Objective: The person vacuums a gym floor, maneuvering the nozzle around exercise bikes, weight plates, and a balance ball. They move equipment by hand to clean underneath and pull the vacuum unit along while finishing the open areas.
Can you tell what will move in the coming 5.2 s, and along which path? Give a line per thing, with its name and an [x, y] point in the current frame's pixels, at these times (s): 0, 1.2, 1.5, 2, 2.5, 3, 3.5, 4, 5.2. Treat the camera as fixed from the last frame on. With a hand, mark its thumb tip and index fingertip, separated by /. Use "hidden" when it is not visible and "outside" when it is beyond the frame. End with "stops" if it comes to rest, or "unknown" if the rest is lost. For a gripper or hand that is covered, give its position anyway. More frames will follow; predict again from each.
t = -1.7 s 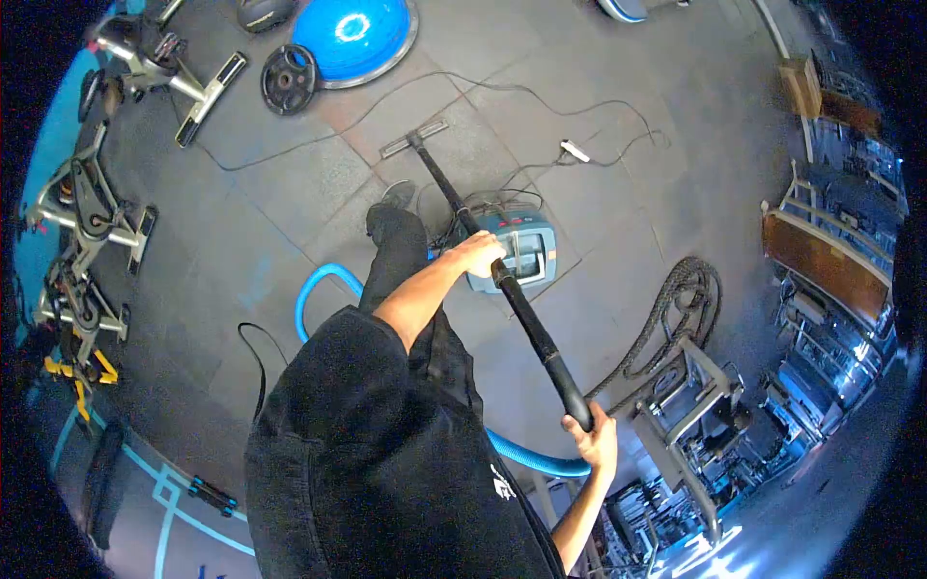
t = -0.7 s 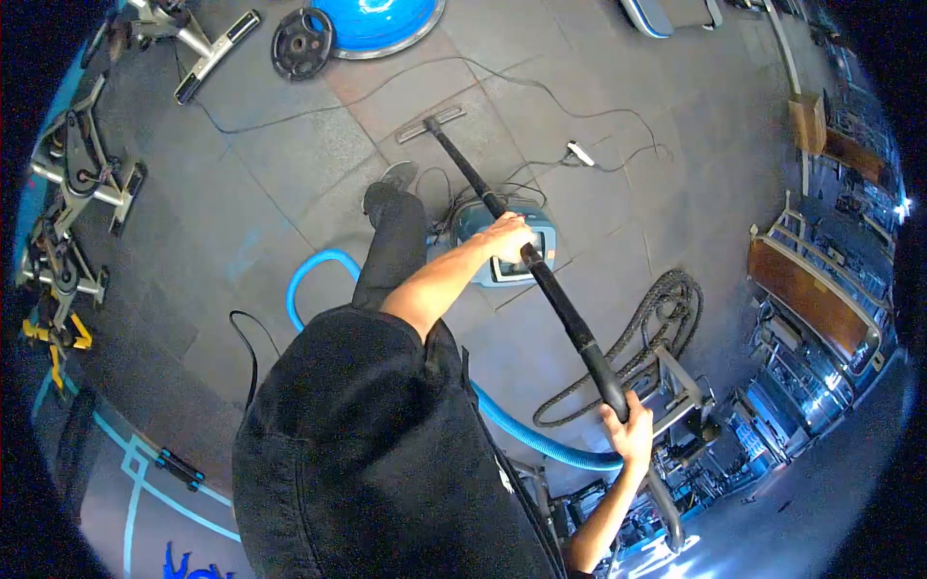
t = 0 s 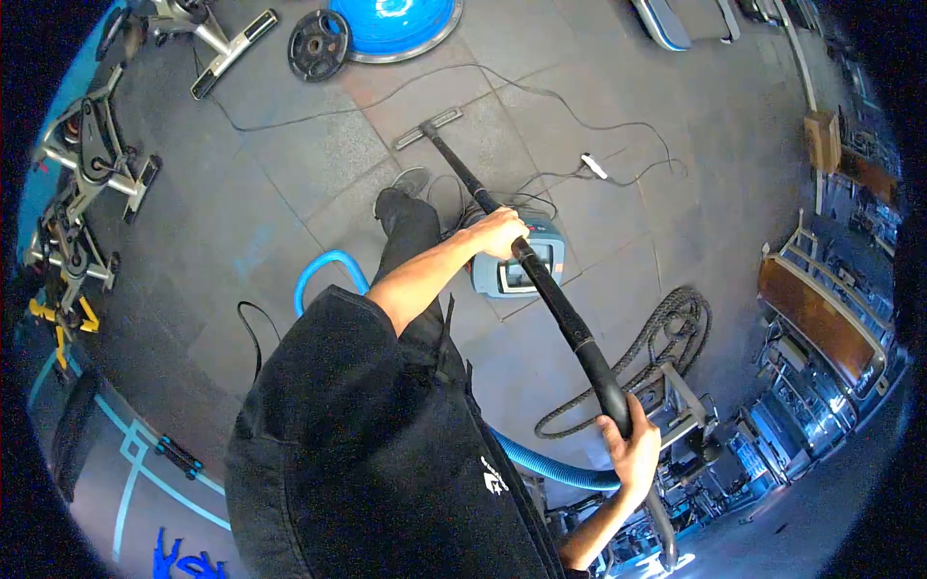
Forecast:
black vacuum wand with blue hose: [533, 266] [588, 182] [574, 207] [511, 256] [505, 268] [565, 217] [499, 250] [456, 301] [599, 152]
left hand: [511, 252]/[513, 243] [577, 170]/[576, 161] [564, 195]/[556, 183] [499, 230]/[495, 214] [479, 236]/[483, 223] [539, 191]/[544, 176] [489, 221]/[488, 204] [444, 259]/[442, 244] [568, 156]/[573, 144]
right hand: [602, 419]/[630, 399] [667, 391]/[689, 314] [669, 421]/[685, 352] [614, 465]/[620, 397] [592, 476]/[613, 413] [635, 422]/[658, 353] [588, 471]/[594, 403] [539, 504]/[544, 452] [736, 350]/[751, 277]

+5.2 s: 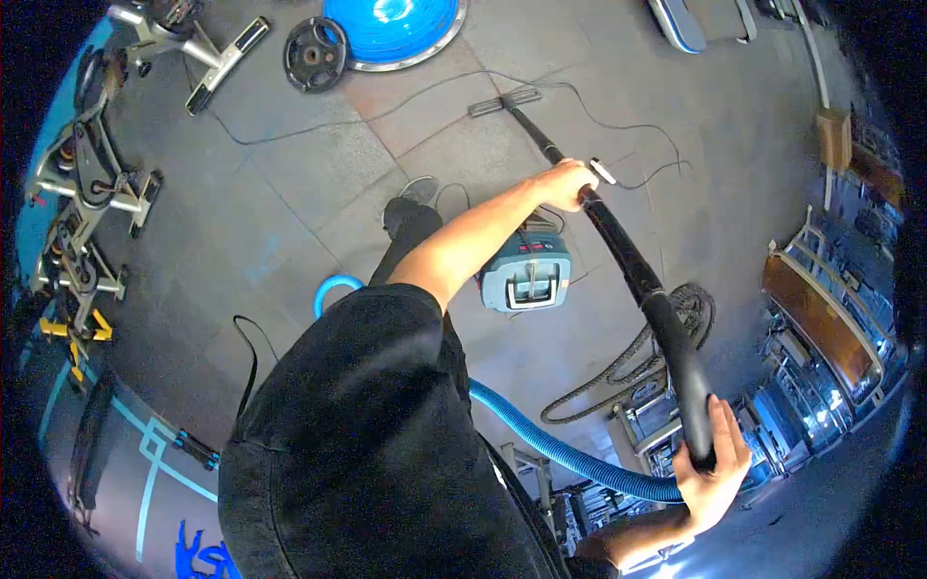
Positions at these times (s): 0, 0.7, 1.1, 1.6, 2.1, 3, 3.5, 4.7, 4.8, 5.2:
black vacuum wand with blue hose: [610, 232] [511, 332] [460, 379] [426, 392] [354, 382] [262, 294] [247, 272] [281, 287] [277, 287] [227, 298]
left hand: [579, 205]/[585, 194] [496, 265]/[495, 250] [451, 299]/[453, 288] [409, 323]/[410, 313] [336, 324]/[339, 317] [266, 250]/[271, 240] [265, 249]/[270, 239] [305, 268]/[311, 261] [305, 268]/[310, 261] [258, 267]/[254, 254]
right hand: [688, 450]/[716, 398] [571, 516]/[572, 489] [516, 537]/[505, 518] [496, 526]/[496, 509] [459, 491]/[465, 471] [314, 430]/[333, 405] [298, 427]/[313, 409] [346, 470]/[360, 452] [340, 474]/[358, 456] [284, 440]/[289, 416]

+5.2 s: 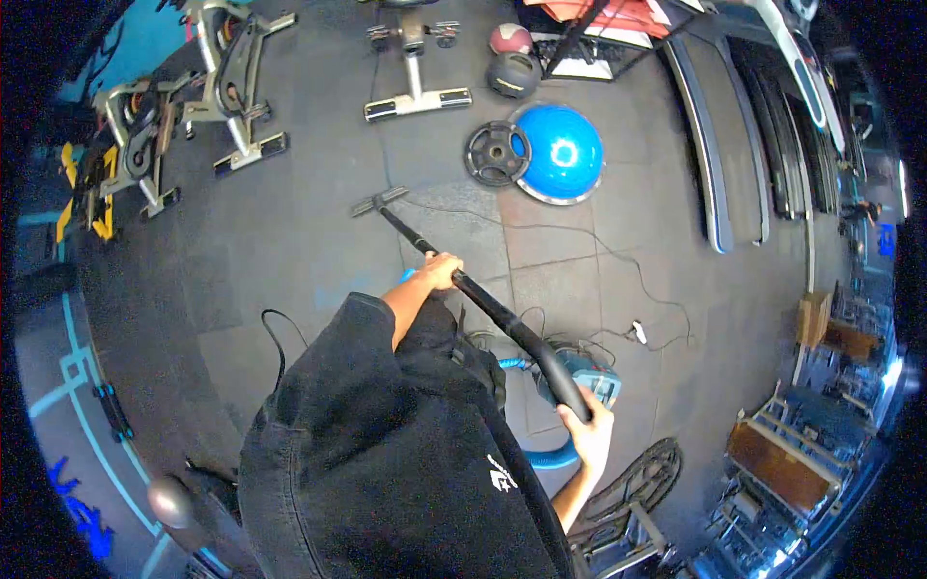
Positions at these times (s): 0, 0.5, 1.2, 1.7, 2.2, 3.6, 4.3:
black vacuum wand with blue hose: [471, 289] [466, 317] [487, 328] [493, 334] [498, 410] [252, 301] [223, 256]
left hand: [456, 286]/[458, 274] [453, 306]/[455, 287] [382, 372]/[373, 368] [377, 407]/[368, 396] [444, 356]/[442, 336] [294, 409]/[293, 408] [282, 417]/[279, 415]
right hand: [561, 410]/[578, 386] [537, 425]/[556, 405] [549, 399]/[568, 384] [540, 416]/[549, 404] [559, 509]/[564, 501] [323, 329]/[322, 307] [271, 257]/[290, 250]

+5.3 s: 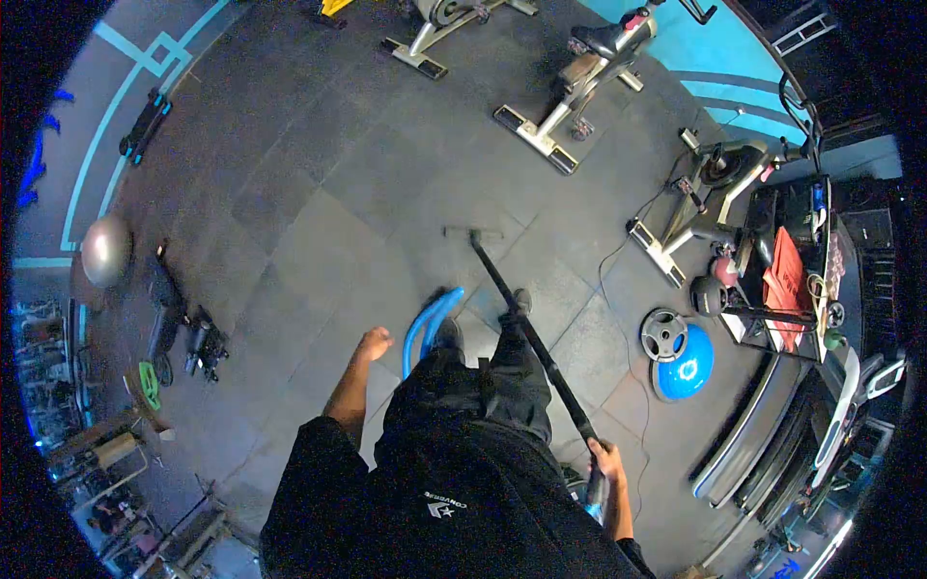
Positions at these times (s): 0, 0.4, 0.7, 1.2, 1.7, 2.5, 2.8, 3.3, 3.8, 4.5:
black vacuum wand with blue hose: [533, 337] [536, 329] [545, 254] [567, 184] [530, 206] [462, 174] [446, 160] [419, 135] [359, 106] [295, 232]
left hand: [394, 341]/[387, 335] [400, 367]/[394, 362] [402, 344]/[393, 342] [432, 316]/[424, 311] [395, 289]/[389, 288] [334, 286]/[336, 286] [324, 244]/[325, 247] [291, 164]/[294, 167] [239, 186]/[240, 184] [234, 192]/[236, 193]
right hand: [591, 440]/[591, 451] [584, 432]/[590, 444] [585, 342]/[592, 354] [596, 239]/[602, 251] [566, 312]/[567, 310] [503, 280]/[514, 268] [494, 263]/[505, 251] [418, 225]/[435, 221] [338, 174]/[341, 179] [252, 351]/[266, 346]

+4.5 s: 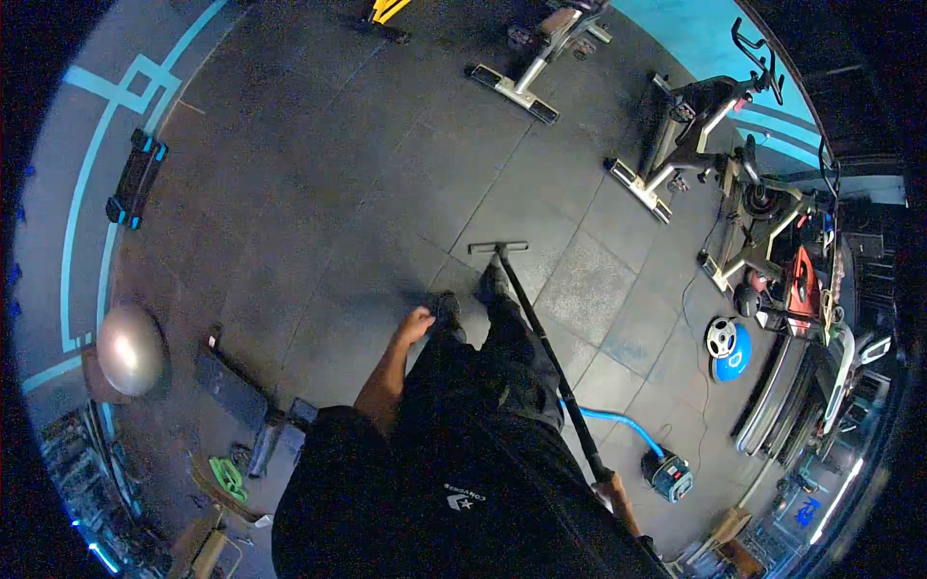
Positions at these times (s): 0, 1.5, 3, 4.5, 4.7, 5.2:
black vacuum wand with blue hose: [553, 362] [541, 333] [480, 244] [314, 139] [308, 185] [294, 170]
left hand: [434, 318]/[430, 316] [398, 344]/[390, 339] [371, 383]/[370, 385] [193, 240]/[197, 240] [207, 254]/[210, 254] [207, 254]/[210, 249]
right hand: [590, 484]/[597, 474] [623, 432]/[625, 422] [580, 332]/[587, 320] [337, 219]/[342, 220] [326, 301]/[330, 302] [299, 272]/[311, 272]

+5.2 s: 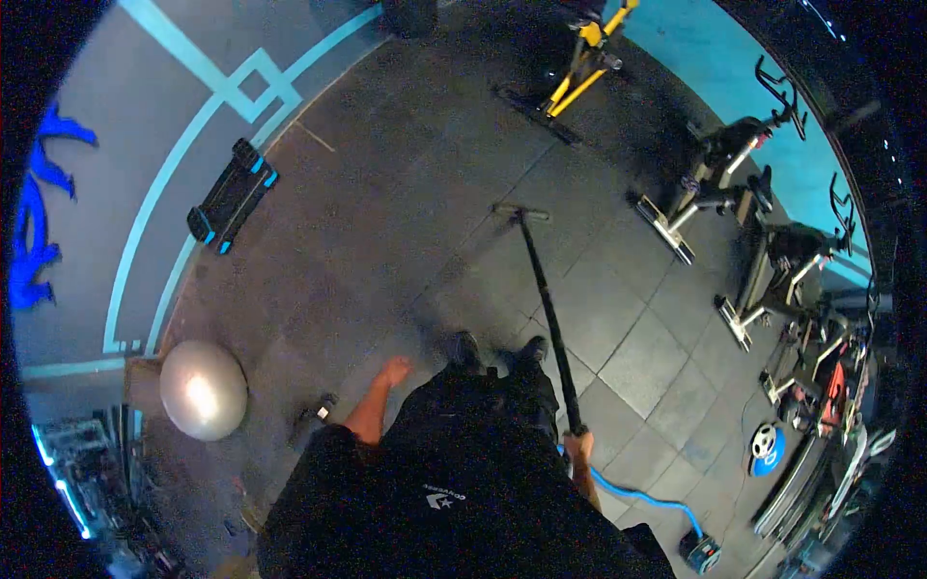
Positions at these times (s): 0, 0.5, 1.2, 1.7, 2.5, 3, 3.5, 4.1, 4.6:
black vacuum wand with blue hose: [552, 321] [551, 246] [534, 287] [463, 174] [462, 229] [477, 292] [402, 182] [419, 254] [419, 263]
left hand: [411, 375]/[411, 366] [402, 359]/[397, 352] [411, 352]/[407, 348] [382, 321]/[379, 324] [356, 328]/[352, 328] [336, 340]/[333, 337] [312, 359]/[308, 357] [324, 379]/[323, 381] [326, 347]/[324, 346]
right hand: [567, 432]/[575, 431] [571, 327]/[581, 316] [623, 392]/[628, 374] [516, 226]/[522, 215] [526, 313]/[534, 301] [542, 404]/[547, 397] [440, 238]/[452, 239] [489, 348]/[496, 340] [485, 349]/[493, 345]

